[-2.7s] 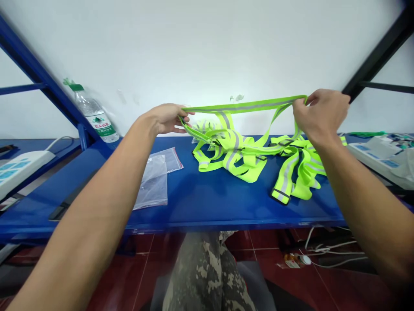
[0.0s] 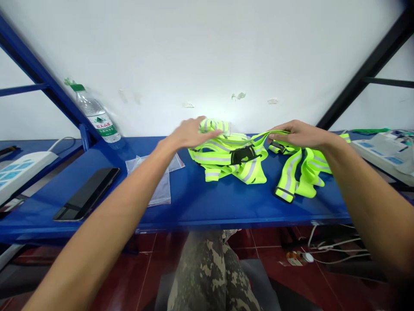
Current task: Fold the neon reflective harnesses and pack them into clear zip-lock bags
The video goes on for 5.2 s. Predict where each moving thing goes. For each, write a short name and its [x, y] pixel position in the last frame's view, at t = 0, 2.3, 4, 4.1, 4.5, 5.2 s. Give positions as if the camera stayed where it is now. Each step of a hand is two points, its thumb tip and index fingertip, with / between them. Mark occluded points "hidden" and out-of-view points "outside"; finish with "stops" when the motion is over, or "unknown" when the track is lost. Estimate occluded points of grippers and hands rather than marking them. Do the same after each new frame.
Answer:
neon reflective harness: [232, 157] [245, 126] [260, 110] [262, 93] [257, 114] [248, 152]
left hand: [216, 138]/[208, 123] [235, 133]/[236, 105] unknown

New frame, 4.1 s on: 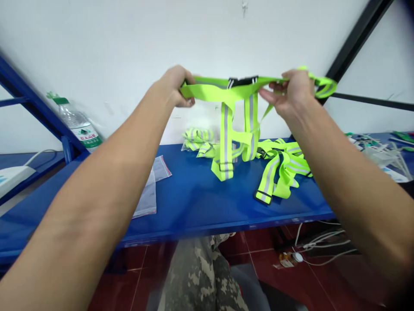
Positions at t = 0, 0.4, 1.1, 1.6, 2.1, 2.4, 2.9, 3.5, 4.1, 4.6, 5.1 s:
neon reflective harness: [238, 108] [234, 127] [231, 160] [226, 160] [226, 159] [225, 157] [220, 159] [225, 157] [228, 160] stops
left hand: [212, 48]/[204, 60] [184, 123]/[191, 120] [230, 183]/[223, 178] [228, 177]/[223, 162] [220, 178]/[218, 177] [215, 179]/[216, 171] [185, 169]/[192, 156] [225, 175]/[222, 172] [229, 187]/[230, 171] [233, 195]/[229, 175] [232, 191]/[227, 177]
right hand: [288, 77]/[294, 69] [264, 126]/[271, 123] [245, 171]/[250, 169] [246, 179]/[239, 176] [237, 182]/[231, 176] [222, 180]/[215, 177] [219, 183]/[214, 176] [220, 190]/[218, 193] [229, 186]/[231, 178] [236, 189]/[231, 188] [232, 197]/[226, 181]

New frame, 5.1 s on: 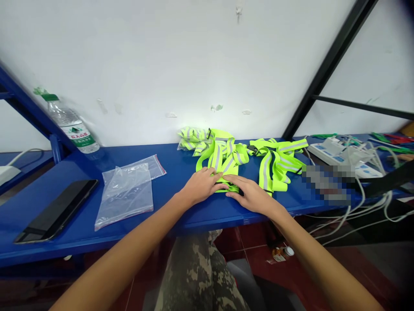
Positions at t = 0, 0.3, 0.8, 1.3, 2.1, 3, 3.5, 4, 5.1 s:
neon reflective harness: [222, 161] [222, 160] [224, 159] [224, 162] [225, 162] [219, 164] [217, 164] [216, 162] [211, 163]
left hand: [227, 188]/[222, 175] [227, 179]/[221, 179] [231, 184]/[218, 174] [230, 176]/[216, 181] [226, 175]/[219, 169] [226, 178]/[218, 173] [221, 175]/[214, 172] [218, 176]/[215, 173] [203, 162]/[203, 176]
right hand: [227, 193]/[221, 179] [224, 196]/[221, 177] [229, 183]/[224, 179] [229, 181]/[228, 178] [231, 163]/[230, 160] [231, 153]/[234, 146] [224, 154]/[225, 154] [220, 178]/[220, 162] [215, 173]/[217, 176]

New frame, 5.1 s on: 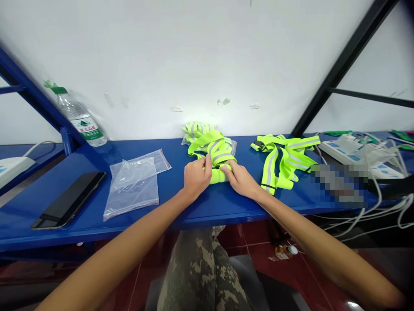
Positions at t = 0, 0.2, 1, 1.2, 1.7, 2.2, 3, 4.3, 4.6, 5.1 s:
neon reflective harness: [217, 158] [216, 161] [217, 165] [218, 164] [216, 168] [215, 172] [216, 172] [207, 177] [204, 177] [197, 174]
left hand: [209, 156]/[209, 171] [208, 157]/[209, 170] [208, 161]/[208, 157] [216, 166]/[212, 167] [213, 158]/[210, 169] [211, 157]/[208, 161] [214, 167]/[211, 162] [202, 156]/[206, 157] [202, 156]/[206, 158] [191, 155]/[192, 153]
right hand: [221, 168]/[223, 171] [221, 166]/[219, 170] [222, 186]/[217, 174] [223, 179]/[217, 171] [221, 168]/[218, 167] [219, 161]/[216, 166] [216, 182]/[215, 171] [202, 196]/[202, 163] [203, 190]/[200, 173] [197, 181]/[191, 170]

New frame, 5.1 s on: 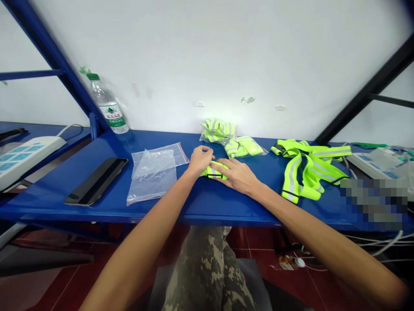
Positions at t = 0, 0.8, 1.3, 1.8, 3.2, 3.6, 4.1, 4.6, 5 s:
neon reflective harness: [215, 171] [217, 162] [228, 158] [230, 155] [232, 164] [232, 165] [230, 166] [232, 168] [234, 167]
clear zip-lock bag: [166, 157] [181, 156] [189, 152] [191, 151] [198, 152] [200, 149] [202, 146] [200, 143] [206, 142]
left hand: [210, 151]/[210, 149] [204, 153]/[200, 148] [208, 163]/[207, 146] [215, 151]/[209, 142] [217, 148]/[221, 146] [219, 147]/[221, 144] [220, 145]/[219, 140] [226, 149]/[229, 144] [228, 150]/[231, 147]
right hand: [216, 178]/[210, 166] [218, 168]/[217, 157] [227, 154]/[226, 146] [232, 146]/[225, 154] [226, 155]/[224, 156] [225, 156]/[221, 154] [223, 158]/[219, 154] [223, 159]/[221, 147] [225, 156]/[229, 147]

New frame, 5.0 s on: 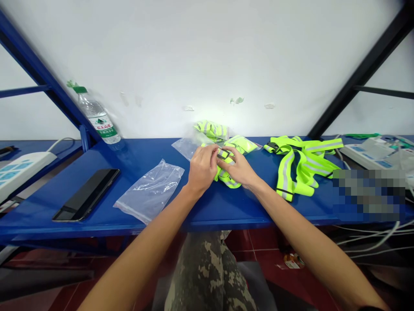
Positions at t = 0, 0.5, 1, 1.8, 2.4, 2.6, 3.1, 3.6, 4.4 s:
neon reflective harness: [225, 169] [225, 168] [227, 158] [228, 162] [222, 160] [219, 159] [214, 157] [208, 158] [202, 158]
clear zip-lock bag: [194, 147] [197, 145] [206, 139] [203, 148] [201, 149] [200, 149] [200, 150] [196, 151] [198, 155]
left hand: [217, 153]/[220, 150] [219, 158]/[224, 156] [216, 163]/[217, 150] [226, 174]/[230, 156] [217, 164]/[217, 153] [216, 162]/[216, 155] [213, 159]/[214, 157] [214, 158]/[215, 157] [225, 166]/[224, 165]
right hand: [215, 160]/[219, 150] [214, 160]/[222, 155] [223, 151]/[228, 149] [223, 154]/[232, 155] [222, 164]/[222, 155] [218, 165]/[222, 152] [216, 163]/[221, 156] [218, 163]/[209, 156] [222, 162]/[222, 165]

